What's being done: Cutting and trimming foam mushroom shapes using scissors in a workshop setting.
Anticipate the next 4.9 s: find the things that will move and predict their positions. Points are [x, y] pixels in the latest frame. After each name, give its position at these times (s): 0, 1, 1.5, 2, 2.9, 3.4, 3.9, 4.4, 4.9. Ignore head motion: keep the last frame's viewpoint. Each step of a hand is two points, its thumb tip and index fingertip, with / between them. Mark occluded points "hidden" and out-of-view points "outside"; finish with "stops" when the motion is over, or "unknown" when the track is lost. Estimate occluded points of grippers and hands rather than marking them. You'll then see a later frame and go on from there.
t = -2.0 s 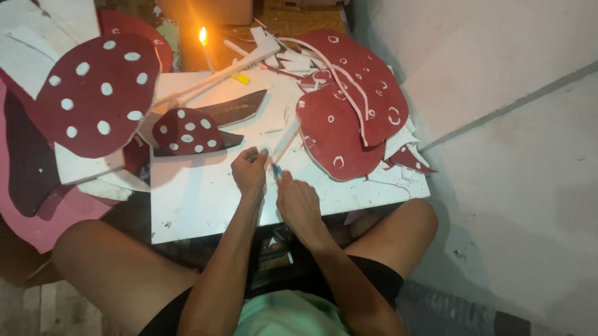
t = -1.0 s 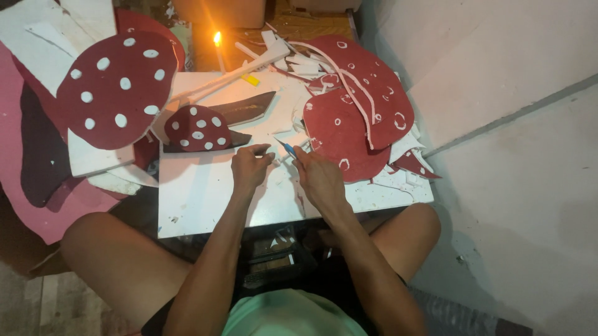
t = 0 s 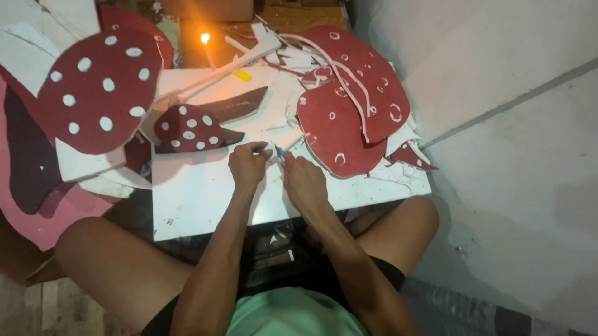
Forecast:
blue craft knife: [280, 152] [283, 155] [304, 163] [272, 164] [276, 177] [296, 144] [307, 157] [292, 160] [284, 157]
white foam strip: [291, 139] [291, 139] [291, 139] [291, 139] [291, 139] [276, 149] [266, 152] [257, 155] [257, 151]
small white foam oval: [269, 147] [272, 146] [253, 155] [254, 153] [241, 144] [241, 156] [241, 167] hidden hidden
left hand: [268, 154]/[264, 144] [270, 149]/[263, 143] [254, 152]/[246, 152] [254, 152]/[246, 151] [244, 150]/[238, 148] [269, 160]/[261, 149] [288, 154]/[277, 159] [269, 149]/[262, 159] [268, 146]/[259, 155]
right hand: [286, 166]/[290, 162] [286, 163]/[289, 170] [305, 173]/[310, 169] [276, 175]/[282, 167] [281, 189]/[285, 187] [291, 154]/[299, 146] [295, 167]/[301, 161] [291, 174]/[295, 167] [284, 170]/[288, 174]

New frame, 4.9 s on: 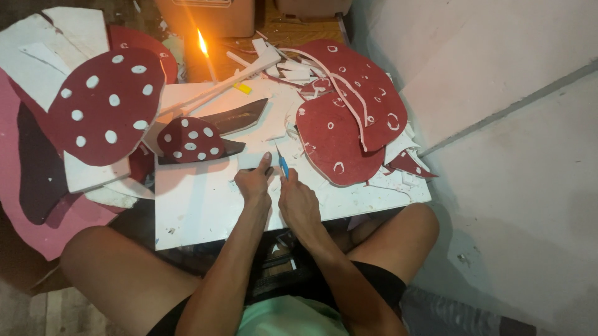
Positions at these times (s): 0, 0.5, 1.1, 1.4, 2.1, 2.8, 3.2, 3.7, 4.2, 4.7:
blue craft knife: [283, 165] [298, 187] [300, 147] [283, 159] [275, 165] [283, 177] [287, 163] [281, 162] stops
white foam strip: [256, 161] [253, 138] [273, 161] [266, 160] [275, 155] [287, 162] [282, 171] hidden hidden hidden
left hand: [267, 154]/[259, 163] [261, 135]/[254, 140] [266, 159]/[259, 160] [259, 159]/[252, 158] [262, 158]/[253, 158] [271, 162]/[263, 161] [265, 159]/[258, 153] [266, 160]/[260, 155] stops
right hand: [283, 178]/[287, 182] [297, 199]/[300, 200] [292, 156]/[301, 149] [285, 169]/[290, 161] [278, 182]/[283, 168] [284, 192]/[291, 181] [292, 183]/[295, 165] [292, 178]/[288, 162] [289, 182]/[291, 168] [287, 174]/[291, 163]

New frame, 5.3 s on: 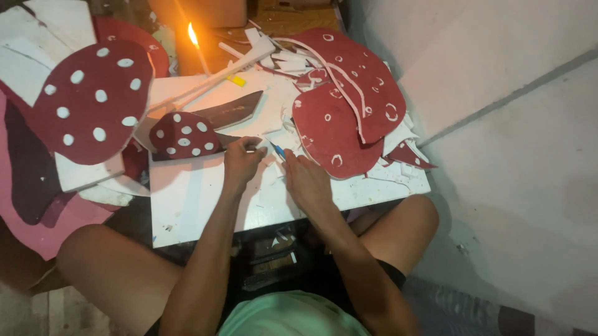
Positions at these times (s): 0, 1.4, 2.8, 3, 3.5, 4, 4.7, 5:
right hand: [287, 163]/[289, 153] [286, 168]/[291, 161] [291, 154]/[288, 144] [291, 154]/[289, 147] [292, 157]/[294, 148] [289, 151]/[292, 146] [289, 151]/[290, 145] [289, 156]/[291, 149]

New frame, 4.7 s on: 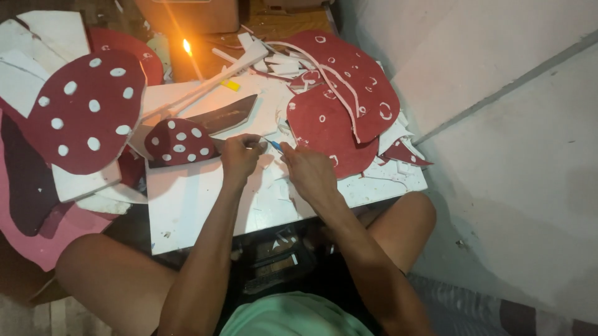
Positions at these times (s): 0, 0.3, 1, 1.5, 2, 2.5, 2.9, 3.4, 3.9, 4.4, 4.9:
blue craft knife: [277, 146] [277, 149] [279, 155] [310, 158] [280, 166] [304, 144] [274, 158] [279, 169] [292, 167] [277, 154] [275, 154]
white foam strip: hidden hidden hidden [287, 167] [275, 173] [267, 161] [264, 157] [267, 154] [256, 144] stops
small white foam oval: [263, 141] [265, 141] [265, 139] [245, 158] [247, 171] hidden hidden hidden hidden hidden hidden
left hand: [260, 148]/[257, 139] [260, 149]/[259, 139] [264, 142]/[258, 136] [243, 160]/[243, 152] [220, 182]/[222, 174] [263, 158]/[260, 151] [258, 152]/[253, 150] [262, 150]/[257, 149] [257, 146]/[250, 139] stops
right hand: [284, 154]/[286, 148] [285, 159]/[286, 152] [283, 166]/[289, 160] [304, 173]/[311, 165] [286, 176]/[284, 164] [294, 160]/[302, 151] [276, 171]/[280, 165] [280, 185]/[285, 184] [295, 180]/[298, 174] [287, 167]/[287, 156] [282, 166]/[285, 158]

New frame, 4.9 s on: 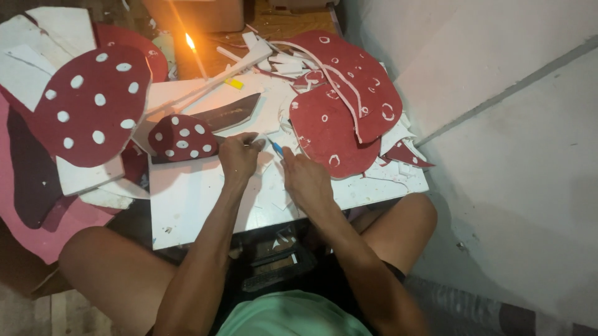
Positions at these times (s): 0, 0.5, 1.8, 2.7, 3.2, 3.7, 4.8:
blue craft knife: [278, 149] [280, 149] [290, 139] [281, 141] [285, 140] [284, 144] [288, 149]
white foam strip: [262, 141] [266, 142] [270, 133] [268, 138] [270, 137] [269, 138] [274, 133]
left hand: [260, 144]/[255, 135] [265, 140]/[256, 133] [268, 138]/[263, 130] [266, 141]/[262, 133] [268, 142]/[263, 133] [267, 142]/[264, 132] [274, 135]/[268, 130]
right hand: [285, 161]/[287, 154] [283, 162]/[288, 156] [299, 153]/[301, 144] [291, 154]/[293, 151] [293, 151]/[296, 145] [292, 155]/[294, 151] [293, 157]/[294, 159]

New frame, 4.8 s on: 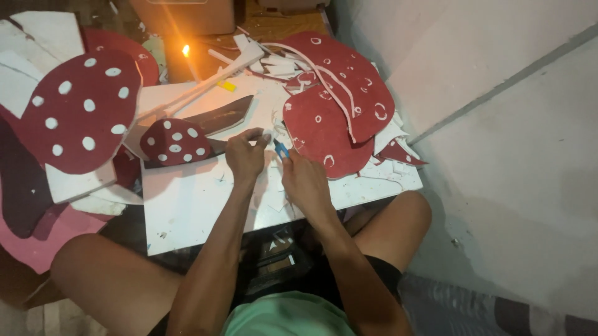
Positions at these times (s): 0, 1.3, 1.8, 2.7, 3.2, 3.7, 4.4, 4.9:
blue craft knife: [281, 150] [284, 151] [297, 156] [283, 176] [294, 151] [270, 148] stops
white foam strip: [267, 134] [262, 132] [250, 139] [251, 170] hidden hidden hidden hidden
small white foam square: [277, 201] [277, 201] [277, 201] [271, 197] [272, 160] [245, 135] [240, 133] [249, 130]
left hand: [267, 137]/[261, 132] [262, 133]/[254, 127] [251, 144]/[248, 135] [271, 191]/[266, 186] [269, 164]/[268, 153] [241, 138]/[240, 130] [247, 139]/[243, 132] [248, 137]/[246, 128]
right hand: [287, 158]/[287, 160] [290, 163]/[294, 155] [297, 168]/[300, 162] [280, 184]/[286, 188] [280, 167]/[287, 167] [276, 161]/[278, 146] [274, 157]/[276, 151] [274, 158]/[278, 151]

